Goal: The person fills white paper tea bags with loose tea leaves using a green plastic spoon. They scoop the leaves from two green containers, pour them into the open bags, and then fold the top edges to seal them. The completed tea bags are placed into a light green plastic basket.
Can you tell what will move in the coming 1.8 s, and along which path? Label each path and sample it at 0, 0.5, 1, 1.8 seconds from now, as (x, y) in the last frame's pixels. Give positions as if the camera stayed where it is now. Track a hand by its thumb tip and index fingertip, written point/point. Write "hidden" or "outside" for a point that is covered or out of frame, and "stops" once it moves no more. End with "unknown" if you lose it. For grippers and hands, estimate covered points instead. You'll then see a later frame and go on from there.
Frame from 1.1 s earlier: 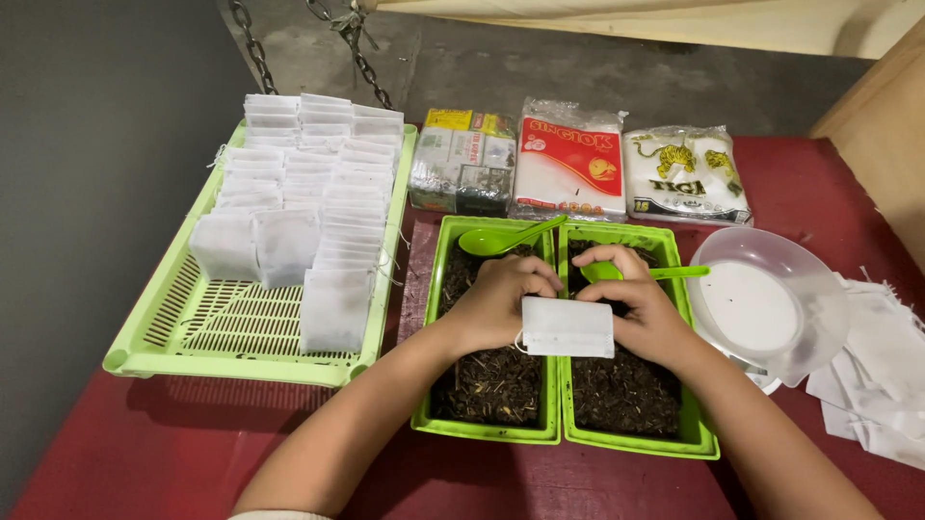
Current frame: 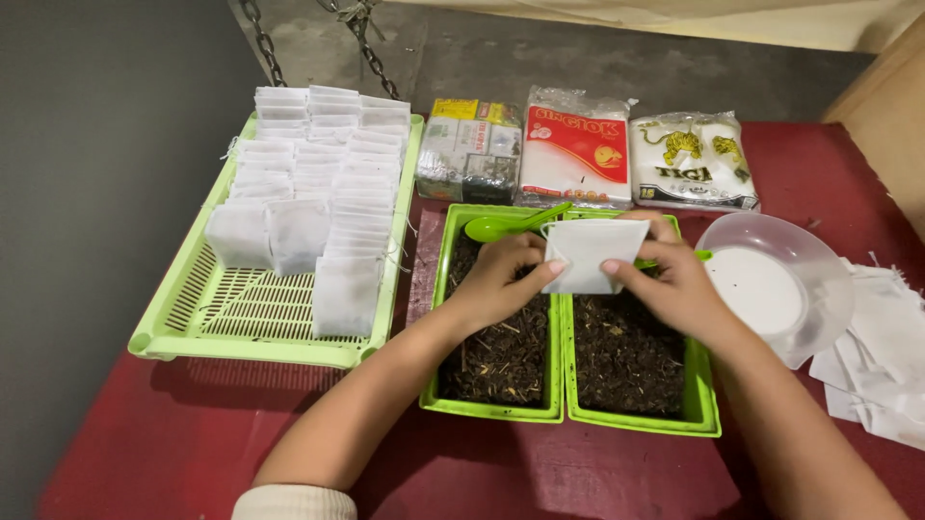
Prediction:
white paper tea bag: (594, 254) (773, 258) (755, 265) (736, 259)
right hand: (609, 270)/(612, 266) (818, 256)/(813, 241) (794, 265)/(793, 274) (809, 251)/(810, 241)

